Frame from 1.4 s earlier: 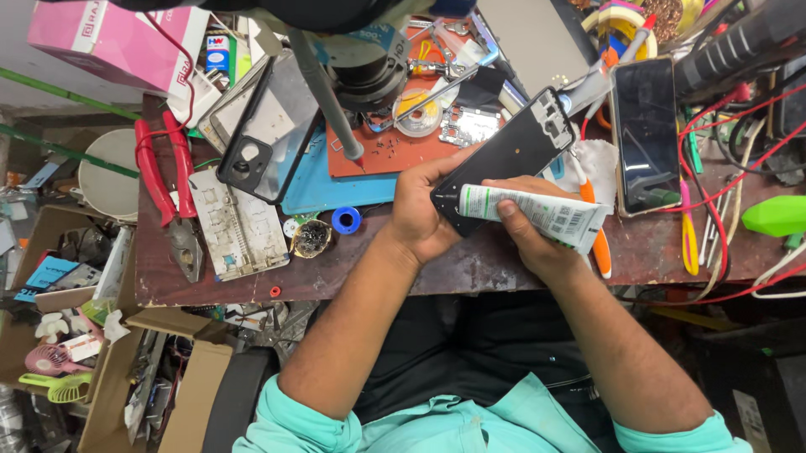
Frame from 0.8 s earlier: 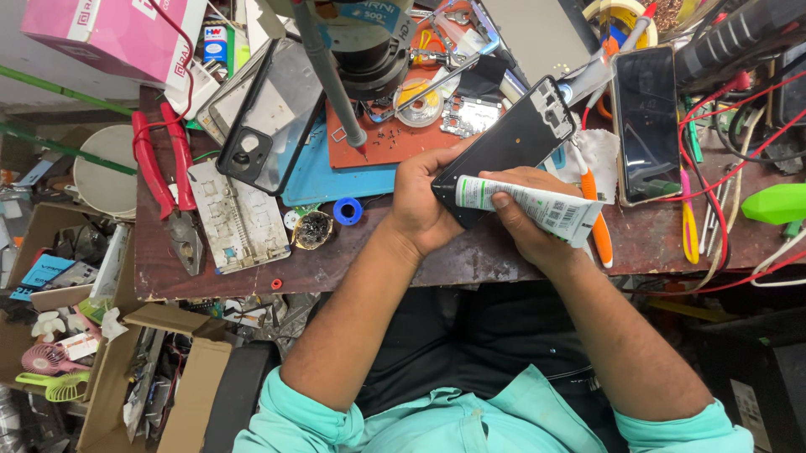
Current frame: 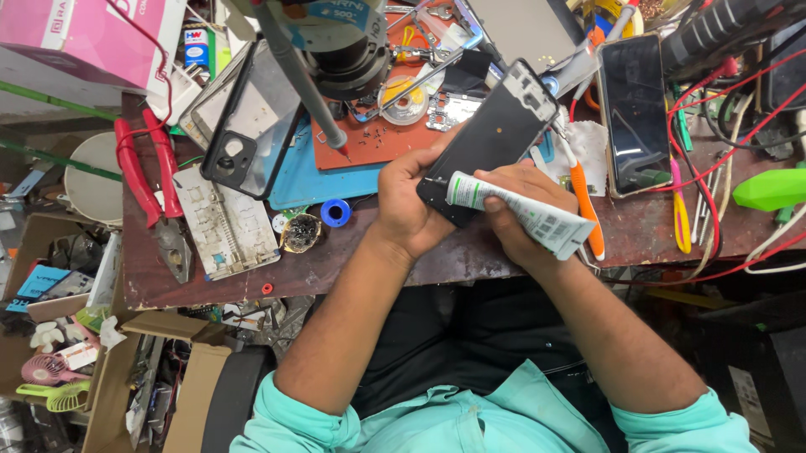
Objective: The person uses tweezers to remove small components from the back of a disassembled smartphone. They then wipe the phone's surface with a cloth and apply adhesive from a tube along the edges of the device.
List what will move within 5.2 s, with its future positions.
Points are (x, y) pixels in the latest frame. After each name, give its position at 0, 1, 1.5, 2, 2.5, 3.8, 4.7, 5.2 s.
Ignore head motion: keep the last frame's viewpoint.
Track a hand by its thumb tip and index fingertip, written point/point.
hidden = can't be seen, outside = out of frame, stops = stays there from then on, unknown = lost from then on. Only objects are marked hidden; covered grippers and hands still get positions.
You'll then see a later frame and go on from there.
black disassembled smartphone frame: (489, 141) (465, 131) (466, 132) (466, 134) stops
white and green adhesive tube: (518, 211) (504, 214) (505, 209) (506, 205) (506, 201) (512, 193) (516, 189) (523, 184)
left hand: (437, 145)/(485, 117) (422, 148)/(457, 98) (418, 141)/(460, 98) (418, 144)/(458, 99) (415, 145)/(452, 101) (417, 146)/(454, 103) (419, 149)/(457, 107) (422, 151)/(460, 106)
right hand: (485, 194)/(479, 174) (468, 200)/(463, 185) (470, 195)/(465, 181) (473, 190)/(469, 175) (471, 187)/(469, 173) (482, 179)/(478, 164) (487, 175)/(484, 159) (494, 169)/(491, 152)

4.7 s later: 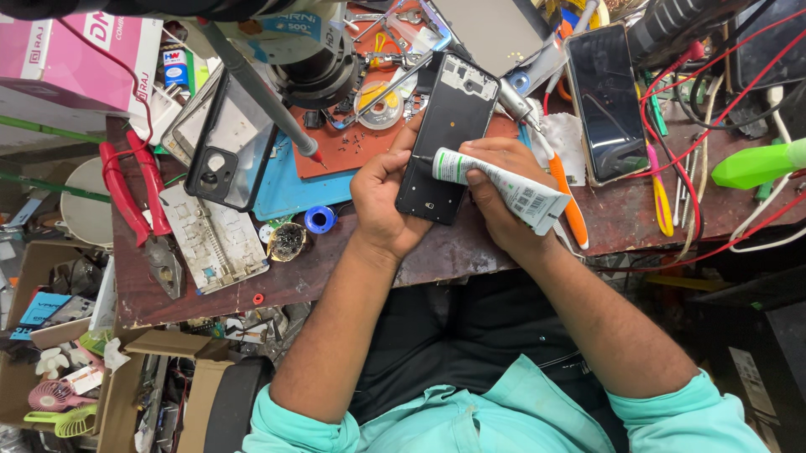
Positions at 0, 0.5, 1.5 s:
right hand: (468, 173)/(464, 157) (474, 166)/(471, 149) (478, 162)/(476, 142)

